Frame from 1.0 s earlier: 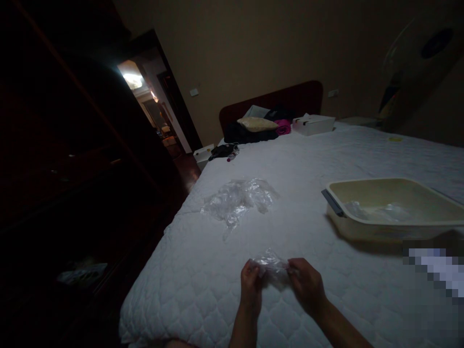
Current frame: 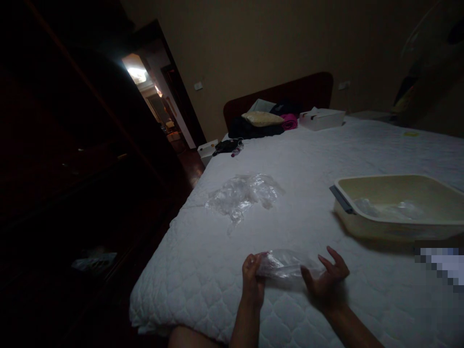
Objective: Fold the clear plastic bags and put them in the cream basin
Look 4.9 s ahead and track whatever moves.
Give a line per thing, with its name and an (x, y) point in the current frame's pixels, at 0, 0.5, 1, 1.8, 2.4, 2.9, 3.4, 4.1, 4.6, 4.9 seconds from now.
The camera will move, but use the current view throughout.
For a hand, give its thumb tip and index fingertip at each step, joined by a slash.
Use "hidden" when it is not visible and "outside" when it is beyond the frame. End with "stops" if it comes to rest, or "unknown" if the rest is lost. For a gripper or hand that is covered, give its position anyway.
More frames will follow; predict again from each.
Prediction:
clear plastic bag: (289, 267) (285, 272) (285, 278) (291, 274) (284, 277) (312, 291) (298, 293) (306, 292) (300, 286) (299, 273)
left hand: (259, 256)/(260, 259) (251, 256)/(260, 254) (274, 260)/(278, 266) (253, 250)/(264, 256) (254, 249)/(264, 255) (266, 266)/(263, 247) (263, 251)/(273, 263) (273, 258)/(281, 264) (260, 245)/(268, 251) (259, 251)/(256, 243)
right hand: (300, 264)/(315, 257) (300, 272)/(291, 269) (305, 265)/(300, 261) (325, 256)/(328, 248) (308, 268)/(308, 254) (313, 233)/(316, 235) (306, 252)/(306, 241) (314, 236)/(320, 246) (292, 229)/(296, 230) (287, 223)/(293, 214)

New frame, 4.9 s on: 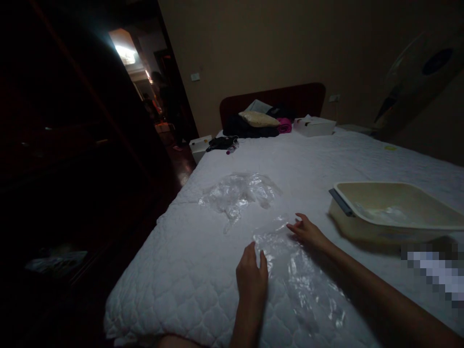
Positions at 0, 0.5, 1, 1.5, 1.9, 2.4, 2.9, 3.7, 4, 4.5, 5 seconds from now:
clear plastic bag: (301, 274) (299, 277) (300, 275) (297, 268) (298, 268) (305, 263) (308, 266) stops
left hand: (261, 252)/(257, 243) (269, 260)/(269, 244) (273, 262)/(270, 246) (264, 260)/(264, 245) (260, 272)/(272, 265) (264, 276)/(272, 269) (265, 274)/(270, 267) (281, 284)/(285, 282) (282, 288)/(291, 277) (290, 291)/(293, 282) (288, 291)/(293, 286)
right hand: (288, 223)/(292, 215) (293, 237)/(285, 223) (281, 251)/(276, 231) (291, 228)/(287, 224) (292, 227)/(288, 226) (283, 289)/(267, 277) (286, 286)/(278, 284) (297, 262)/(296, 250) (316, 297)/(304, 290) (314, 303)/(302, 295) (307, 275)/(304, 264)

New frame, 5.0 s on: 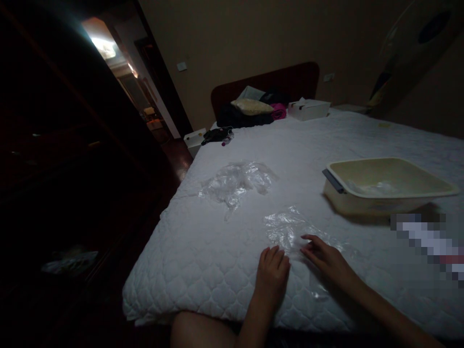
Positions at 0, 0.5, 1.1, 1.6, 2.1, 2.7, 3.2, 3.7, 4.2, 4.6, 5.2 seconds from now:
left hand: (286, 265)/(291, 260) (285, 265)/(292, 257) (293, 270)/(297, 264) (297, 274)/(301, 265) (297, 274)/(301, 266) (299, 276)/(302, 269) (293, 270)/(297, 271) (278, 264)/(288, 254) (299, 277)/(300, 277) (299, 276)/(301, 277) (303, 280)/(308, 273)
right hand: (302, 249)/(300, 240) (307, 270)/(301, 268) (311, 254)/(310, 238) (322, 262)/(311, 251) (329, 282)/(315, 279) (312, 253)/(309, 247) (319, 254)/(311, 245) (338, 287)/(322, 280) (324, 286)/(312, 280) (312, 265)/(307, 260) (329, 263)/(318, 255)

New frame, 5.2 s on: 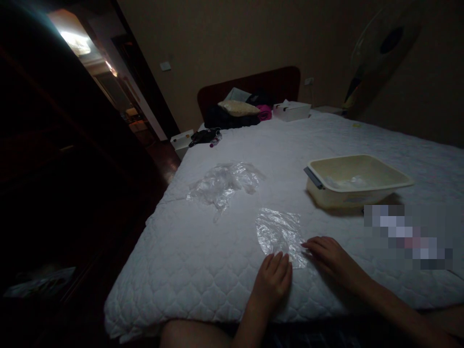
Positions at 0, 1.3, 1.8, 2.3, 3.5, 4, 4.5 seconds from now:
left hand: (289, 273)/(293, 267) (290, 276)/(295, 270) (295, 278)/(291, 260) (248, 231)/(250, 234) (249, 223)/(248, 223) (243, 226)/(246, 222) (246, 232)/(247, 224)
right hand: (312, 255)/(302, 249) (300, 254)/(301, 250) (301, 253)/(300, 250) (291, 219)/(291, 224) (283, 216)/(282, 216) (287, 220)/(284, 220) (287, 220)/(283, 218)

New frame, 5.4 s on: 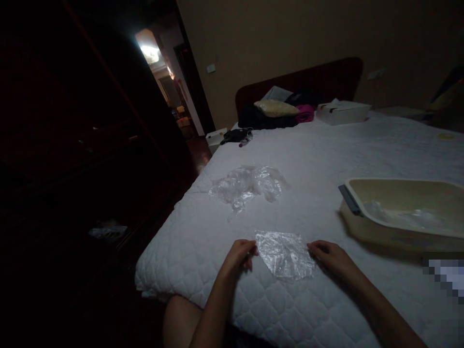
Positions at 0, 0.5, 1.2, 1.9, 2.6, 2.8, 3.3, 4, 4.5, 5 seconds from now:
clear plastic bag: (285, 254) (281, 256) (283, 263) (286, 272) (282, 270) (286, 269) (284, 269) (285, 261) (289, 270) (290, 273)
left hand: (255, 240)/(256, 251) (261, 244)/(257, 248) (256, 256)/(258, 255) (257, 262)/(263, 258) (266, 286)/(267, 265) (269, 288)/(269, 265) (268, 289)/(269, 267) (273, 308)/(277, 280) (277, 278)/(283, 273) (278, 276)/(286, 270)
right hand: (308, 245)/(308, 252) (303, 248)/(302, 248) (307, 252)/(305, 252) (275, 302)/(272, 270) (288, 287)/(280, 266) (276, 289)/(272, 263) (298, 284)/(291, 259) (304, 283)/(289, 271) (309, 283)/(293, 274) (307, 287)/(294, 272)

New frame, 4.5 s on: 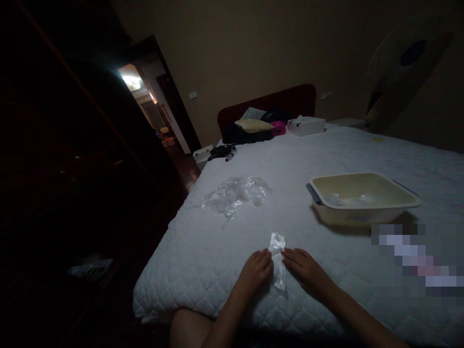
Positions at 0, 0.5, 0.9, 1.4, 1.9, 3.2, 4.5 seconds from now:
clear plastic bag: (278, 259) (279, 261) (279, 250) (278, 249) (277, 247) (281, 246) (289, 256)
left hand: (270, 268)/(275, 263) (270, 266)/(276, 259) (271, 257)/(272, 255) (268, 249)/(269, 246) (269, 248)/(267, 248) (273, 260)/(277, 243) (289, 254)/(284, 248)
right hand: (295, 266)/(282, 262) (293, 269)/(282, 260) (287, 258)/(285, 261) (286, 247)/(285, 247) (284, 245)/(287, 244) (290, 255)/(284, 251) (295, 246)/(293, 247)

